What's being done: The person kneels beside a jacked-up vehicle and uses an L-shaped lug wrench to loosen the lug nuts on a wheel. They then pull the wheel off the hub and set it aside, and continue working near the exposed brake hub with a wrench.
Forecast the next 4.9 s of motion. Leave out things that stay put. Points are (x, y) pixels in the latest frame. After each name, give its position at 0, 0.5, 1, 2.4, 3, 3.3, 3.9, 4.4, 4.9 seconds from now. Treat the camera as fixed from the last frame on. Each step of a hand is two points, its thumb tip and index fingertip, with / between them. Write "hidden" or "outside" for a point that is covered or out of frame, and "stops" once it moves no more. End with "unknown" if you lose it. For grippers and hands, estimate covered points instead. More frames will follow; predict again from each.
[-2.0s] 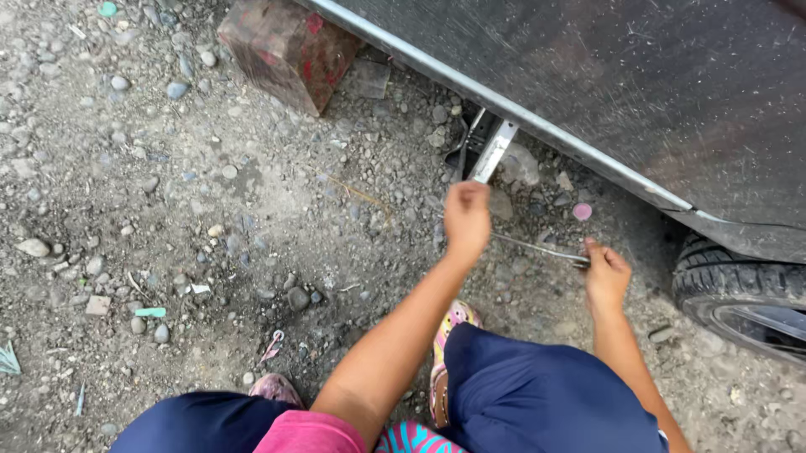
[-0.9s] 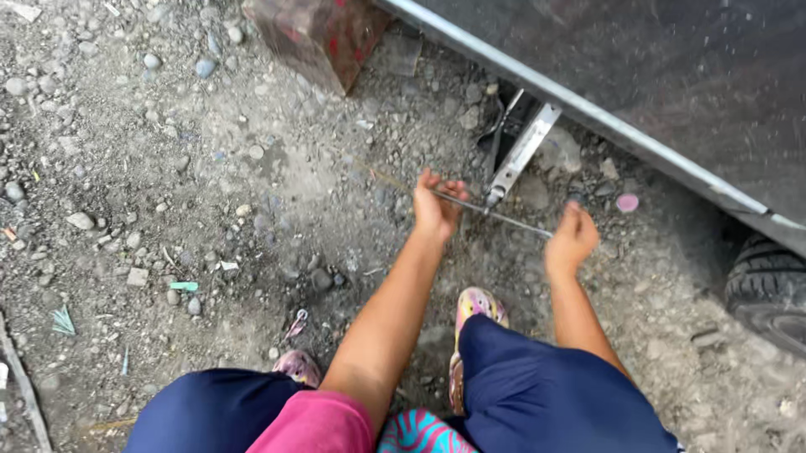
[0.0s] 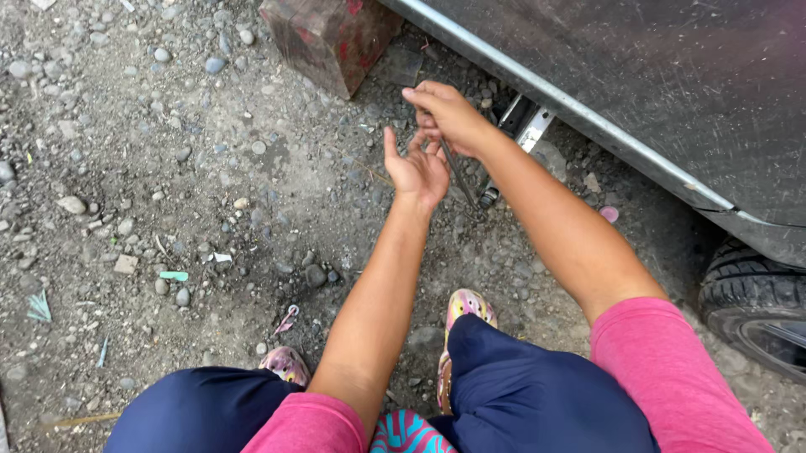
metal jack crank rod: (451, 159) (535, 214) (522, 236) hidden (505, 214) (511, 219) (489, 211) (447, 202) hidden
left hand: (384, 123)/(432, 123) (580, 193)/(593, 182) (444, 167)/(450, 176) (530, 179)/(502, 166) (558, 202)/(569, 193) (492, 136)/(507, 157) (442, 154)/(457, 168) (382, 157)/(415, 167) (386, 133)/(436, 111)
right hand: (384, 76)/(396, 93) (640, 202)/(622, 218) (615, 229)/(600, 240) (533, 154)/(485, 158) (559, 183)/(554, 182) (538, 231)/(555, 236) (510, 213)/(513, 217) (546, 177)/(530, 183) (411, 111)/(430, 96)

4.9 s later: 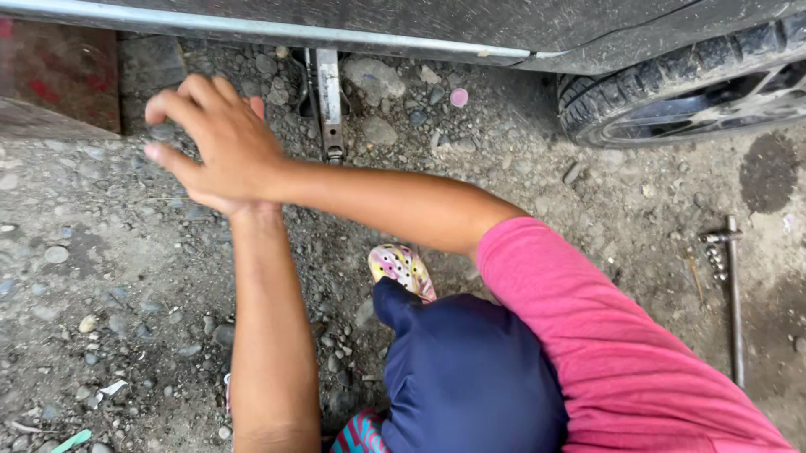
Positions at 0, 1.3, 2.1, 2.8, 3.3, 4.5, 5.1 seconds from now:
metal jack crank rod: hidden (359, 170) (330, 177) (256, 153) hidden (251, 181) (230, 164)
left hand: (159, 161)/(198, 102) (261, 157)/(280, 160) (248, 145)/(268, 147) (117, 165)/(168, 121) (161, 140)/(233, 93) (159, 181)/(204, 155) (167, 170)/(211, 121)
right hand: (135, 138)/(144, 106) (408, 123)/(409, 128) (346, 157)/(353, 159) (240, 124)/(244, 116) (241, 183)/(257, 175) (302, 136)/(304, 135) (60, 142)/(100, 149)

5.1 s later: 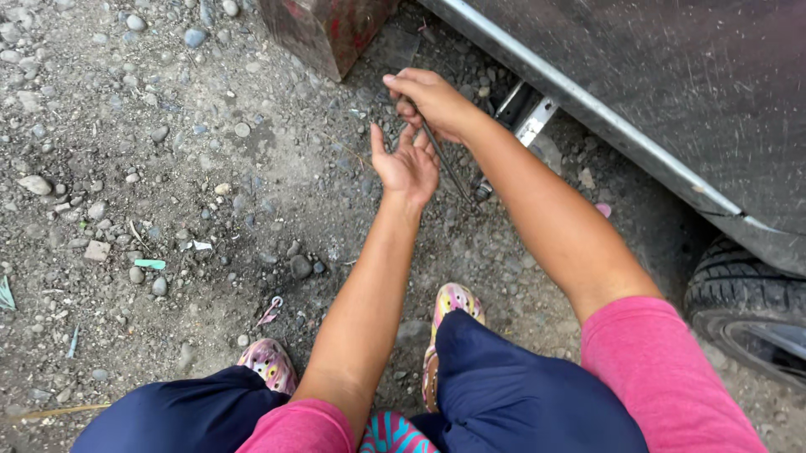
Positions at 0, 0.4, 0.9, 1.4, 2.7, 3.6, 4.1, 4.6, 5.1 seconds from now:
metal jack crank rod: (440, 151) (523, 210) (514, 227) (463, 202) (453, 152) (523, 236) (554, 226) (583, 224) (599, 228)
left hand: (373, 125)/(423, 112) (564, 183)/(583, 173) (441, 165)/(448, 175) (372, 154)/(398, 161) (372, 128)/(404, 134) (446, 117)/(467, 127) (428, 189)/(439, 208) (413, 198)/(432, 209) (413, 196)/(432, 208)
right hand: (359, 70)/(370, 88) (638, 206)/(608, 217) (612, 230)/(598, 240) (532, 189)/(529, 191) (415, 104)/(421, 113) (631, 236)/(609, 267) (625, 233)/(612, 245) (642, 253)/(633, 268) (655, 270)/(647, 285)

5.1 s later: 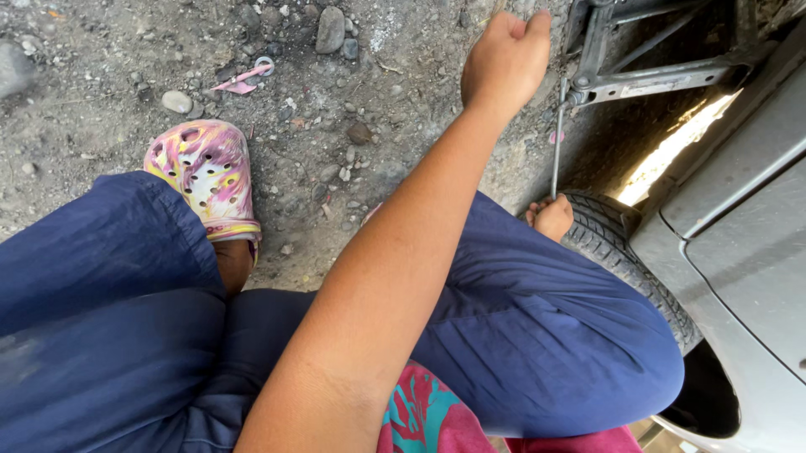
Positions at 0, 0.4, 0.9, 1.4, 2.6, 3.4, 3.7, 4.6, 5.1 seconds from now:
metal jack crank rod: (558, 141) (555, 119) (541, 93) (538, 75) (652, 69) (515, 102) (538, 105) (550, 61) outside
left hand: (539, 14)/(525, 39) (539, 25)/(522, 49) outside outside/(585, 20) outside (612, 15)/(600, 13) outside outside outside
right hand: (563, 196)/(549, 201) (571, 167)/(555, 183) (557, 138)/(541, 139) (538, 93)/(534, 84) outside (549, 136)/(541, 139) (565, 126)/(567, 129) (599, 107)/(590, 106) (664, 62)/(656, 53)

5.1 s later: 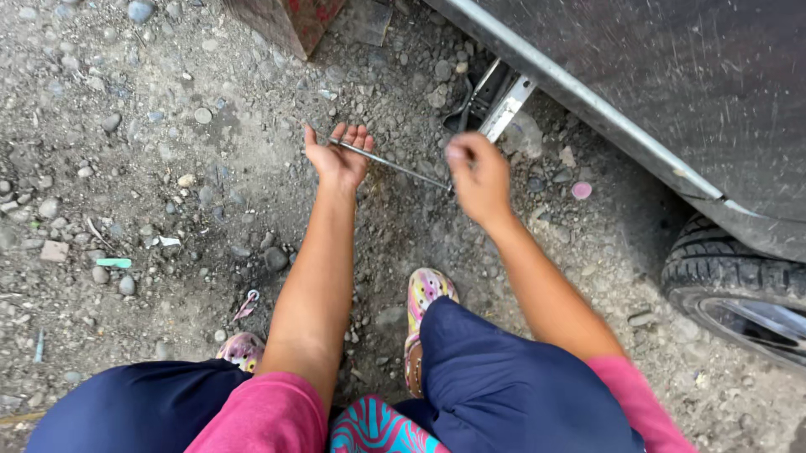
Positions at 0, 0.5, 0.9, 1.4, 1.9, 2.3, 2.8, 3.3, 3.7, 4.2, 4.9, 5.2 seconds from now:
metal jack crank rod: (392, 165) (414, 174) (507, 187) (500, 211) (498, 206) (484, 196) (452, 190) (398, 143) (421, 138) (503, 202) (497, 212) (482, 210)
left hand: (303, 120)/(344, 120) (291, 119)/(338, 119) (547, 238)/(534, 182) (564, 202)/(565, 172) (569, 177)/(561, 164) (546, 172)/(547, 168) (381, 134)/(408, 143) (325, 102)/(377, 94) (360, 96)/(413, 85) (581, 181)/(593, 180) (436, 135)/(437, 146) (442, 149)/(441, 162)
right hand: (445, 145)/(446, 143) (314, 137)/(334, 132) (534, 189)/(506, 159) (570, 213)/(561, 199) (544, 245)/(553, 231) (508, 206)/(523, 189) (545, 173)/(527, 186) (479, 124)/(475, 127) (367, 60)/(389, 71) (655, 221)/(609, 227) (538, 217)/(542, 218) (511, 204)/(533, 179)

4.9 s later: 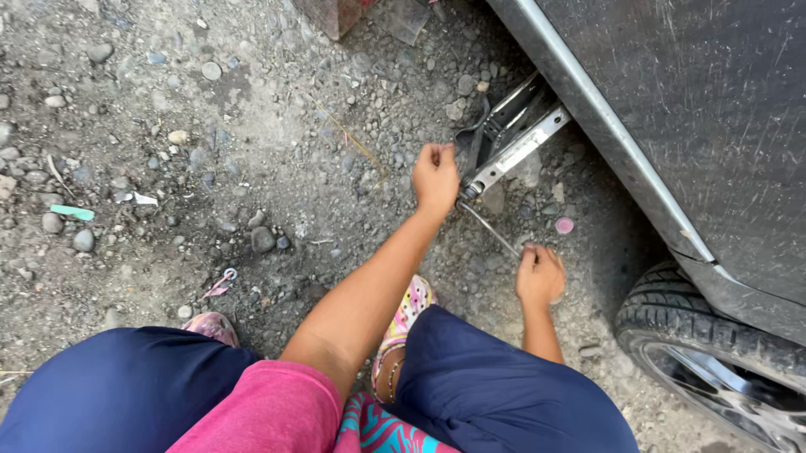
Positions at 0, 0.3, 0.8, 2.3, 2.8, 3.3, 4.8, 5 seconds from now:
metal jack crank rod: (491, 230) (480, 227) (482, 226) (402, 158) (415, 160) (538, 244) (450, 193) hidden
left hand: (452, 145)/(450, 155) (456, 159)/(451, 171) (430, 167)/(445, 183) (304, 134)/(373, 129) (306, 116)/(381, 119) (507, 149)/(508, 176) (429, 143)/(457, 159) (400, 123)/(424, 152)
right hand: (529, 244)/(532, 245) (508, 226)/(534, 207) (533, 231)/(530, 242) (324, 117)/(331, 98) (329, 119)/(339, 109) (573, 261)/(575, 276) (468, 193)/(470, 188) (499, 198)/(495, 197)

